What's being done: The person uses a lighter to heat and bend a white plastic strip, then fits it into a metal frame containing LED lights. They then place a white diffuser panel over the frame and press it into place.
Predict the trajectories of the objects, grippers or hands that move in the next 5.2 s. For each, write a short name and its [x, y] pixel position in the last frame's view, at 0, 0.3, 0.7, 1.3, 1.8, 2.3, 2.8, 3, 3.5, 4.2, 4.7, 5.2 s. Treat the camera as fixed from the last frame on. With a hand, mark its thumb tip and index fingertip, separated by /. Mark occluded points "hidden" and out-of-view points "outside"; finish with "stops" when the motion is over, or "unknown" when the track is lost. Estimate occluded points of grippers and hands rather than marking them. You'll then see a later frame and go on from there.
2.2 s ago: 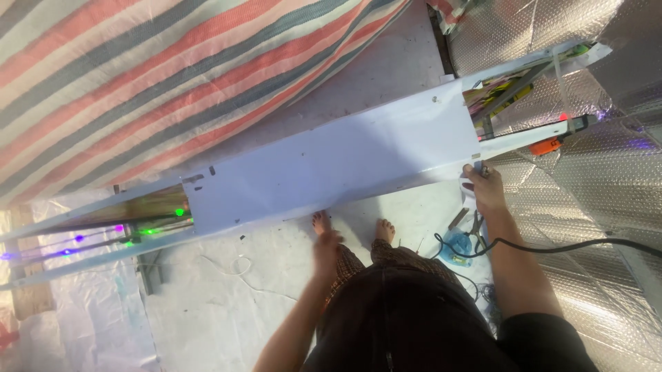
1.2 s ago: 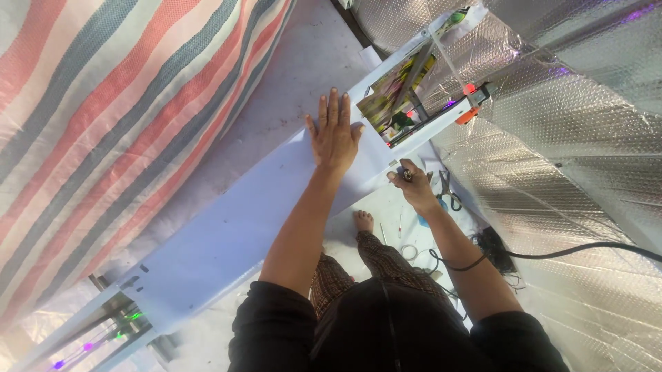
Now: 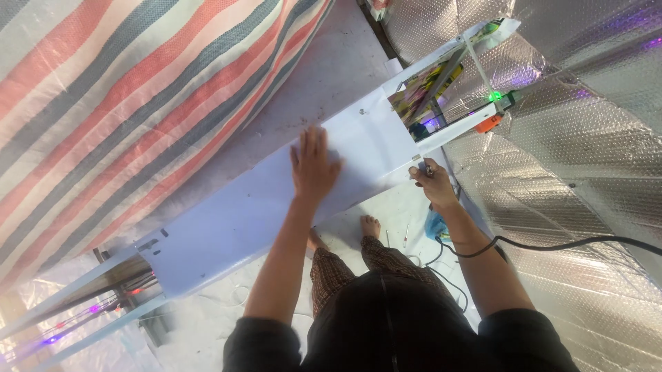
white diffuser panel: [287, 197] [287, 197] [282, 196] [282, 192] [287, 196] [284, 202] [283, 200] [279, 201] [268, 206] [262, 212] [263, 207] [268, 204]
small lighter: [426, 169] [426, 169] [396, 195] [382, 198] [390, 198] [382, 201] [282, 252] [259, 259] [262, 261] stops
left hand: [343, 163]/[326, 133] [341, 211]/[342, 192] [342, 211]/[345, 190] [207, 285]/[203, 285] [212, 274]/[212, 277] [224, 278]/[219, 276] [235, 275]/[231, 275] [232, 275]/[231, 278] [188, 298]/[181, 296] [189, 283]/[197, 282] [193, 279]/[199, 278] [229, 261]/[234, 261]
right hand: [408, 168]/[414, 164] [409, 169]/[415, 167] [387, 178]/[384, 175] [366, 184]/[364, 184] [375, 184]/[373, 182] [370, 186]/[368, 185] [273, 243]/[270, 239] [248, 252]/[243, 244] [248, 251]/[243, 247] [249, 252]/[244, 249] [254, 249]/[249, 247] [254, 249]/[247, 247]

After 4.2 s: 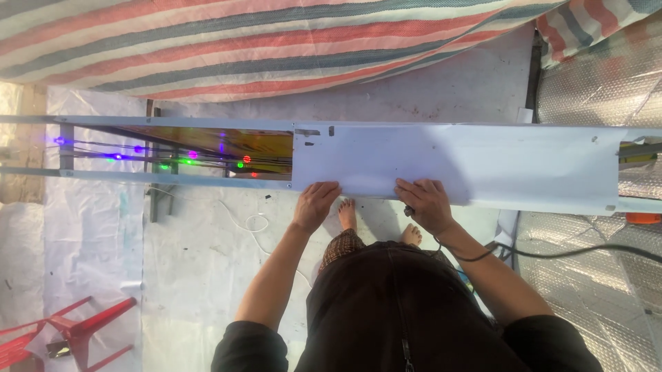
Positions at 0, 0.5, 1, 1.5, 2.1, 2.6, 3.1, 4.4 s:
small lighter: [409, 212] [414, 210] [414, 212] [412, 212] [411, 212] [411, 211] [412, 212] [374, 211]
left hand: [334, 190]/[339, 193] [341, 189]/[347, 190] [384, 191]/[386, 195] [384, 190]/[385, 196] [335, 198]/[336, 192] [378, 190]/[378, 196] [350, 188]/[353, 189] [310, 201]/[298, 191]
right hand: [399, 195]/[397, 189] [404, 194]/[400, 189] [406, 194]/[402, 189] [409, 192]/[407, 193] [405, 192]/[408, 194] [405, 192]/[409, 193] [404, 193]/[410, 195] [362, 199]/[363, 188]

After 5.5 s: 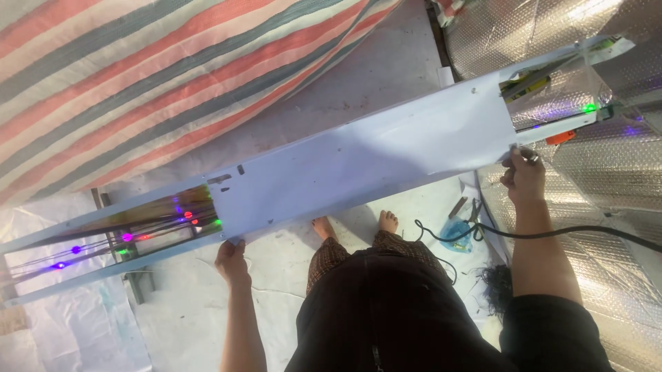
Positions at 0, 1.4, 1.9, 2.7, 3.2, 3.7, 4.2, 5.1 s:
small lighter: [529, 156] [517, 155] [512, 151] [490, 148] [497, 157] [477, 169] [453, 177] [429, 197]
left hand: [241, 244]/[236, 239] [421, 188]/[420, 159] [420, 184]/[436, 164] [415, 179]/[434, 162] [413, 183]/[432, 163] [414, 184]/[430, 165] [414, 194]/[429, 170] [350, 226]/[348, 195]
right hand: [515, 146]/[516, 149] [501, 152]/[513, 161] [496, 147]/[508, 155] [481, 143]/[474, 156] [490, 148]/[489, 153] [467, 157]/[469, 153] [446, 166]/[447, 162] [428, 188]/[420, 168]

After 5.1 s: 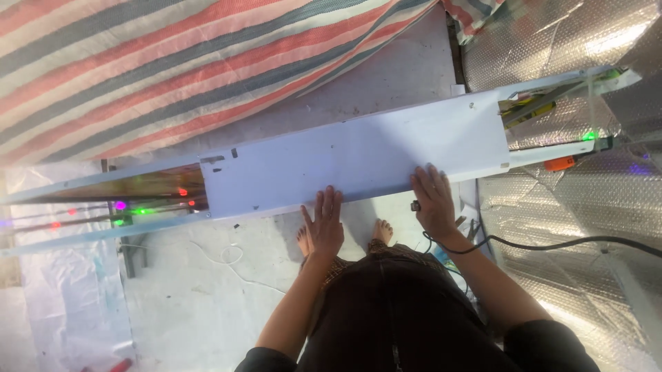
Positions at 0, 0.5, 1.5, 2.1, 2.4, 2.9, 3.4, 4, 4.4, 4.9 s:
white diffuser panel: [354, 160] [369, 152] [367, 153] [363, 160] [356, 160] [350, 163] [356, 160] stops
small lighter: [416, 206] [357, 204] [326, 212] [324, 215] [322, 214] [280, 218] [271, 221] [510, 182] [531, 168] [524, 175]
left hand: [337, 225]/[338, 193] [331, 222]/[347, 198] [265, 236]/[267, 211] [242, 223]/[233, 226] [241, 221]/[234, 223] [236, 222]/[226, 212] [246, 223]/[242, 220] [233, 225]/[235, 219] [222, 226]/[225, 220] [234, 227]/[230, 221]
right hand: [417, 196]/[410, 175] [352, 196]/[350, 188] [320, 201]/[325, 200] [323, 207]/[323, 203] [321, 208]/[321, 204] [271, 211]/[272, 205] [266, 213]/[265, 208] [495, 178]/[508, 166] [514, 167]/[520, 163] [510, 168]/[507, 175]

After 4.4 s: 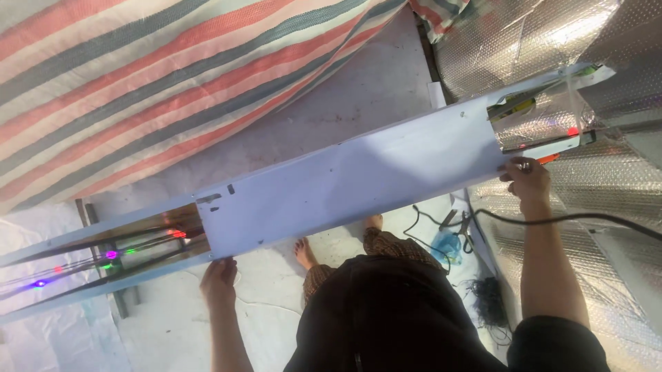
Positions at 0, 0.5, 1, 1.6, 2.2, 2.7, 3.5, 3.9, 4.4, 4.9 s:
small lighter: [523, 166] [518, 174] [521, 172] [528, 175] [538, 164] [538, 157] [536, 162] [531, 163] [527, 166] [516, 167]
left hand: [219, 265]/[221, 257] [232, 265]/[227, 259] [221, 263]/[223, 260] [202, 261]/[205, 266] [207, 260]/[208, 262] [208, 258]/[201, 261] [338, 223]/[350, 223] [334, 216]/[342, 212] [334, 214]/[334, 212] [328, 216]/[325, 213]
right hand: [507, 167]/[511, 162] [503, 168]/[501, 175] [505, 173]/[506, 174] [514, 177]/[513, 174] [520, 165]/[523, 165] [518, 158]/[526, 152] [519, 164]/[518, 163] [515, 166]/[516, 165] [510, 167]/[510, 167] [496, 168]/[507, 164]

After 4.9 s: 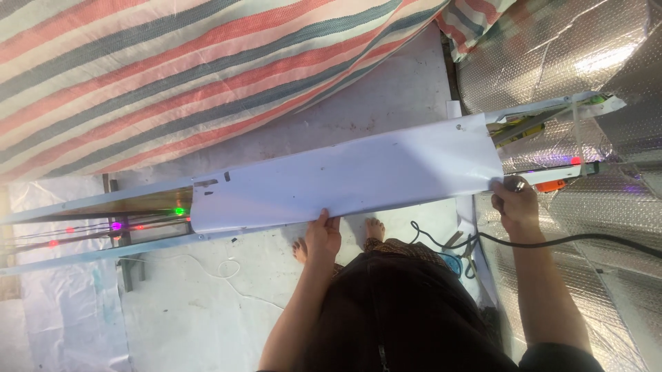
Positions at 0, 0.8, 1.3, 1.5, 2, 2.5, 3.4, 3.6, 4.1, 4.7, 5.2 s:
white diffuser panel: [348, 178] [334, 177] [337, 177] [337, 178] [335, 180] [334, 178] [328, 179] [330, 178] [332, 179] [335, 174] [338, 173]
small lighter: [514, 184] [491, 200] [474, 198] [475, 199] [426, 215] [376, 217] [383, 217] [383, 216] [434, 211] [444, 196] [447, 195]
left hand: [320, 211]/[318, 208] [318, 209]/[326, 216] [321, 212]/[326, 221] [318, 213]/[324, 221] [314, 216]/[318, 223] [313, 217]/[317, 222] [340, 211]/[343, 215] [346, 208]/[350, 213] [361, 203]/[364, 210] stops
right hand: [494, 183]/[505, 180] [476, 193]/[480, 197] [461, 192]/[462, 198] [462, 192]/[462, 199] [412, 212]/[416, 213] [373, 206]/[372, 203] [375, 206]/[379, 204] [375, 205]/[382, 204] [417, 206]/[424, 205] [428, 191]/[429, 194] [434, 189]/[434, 196]

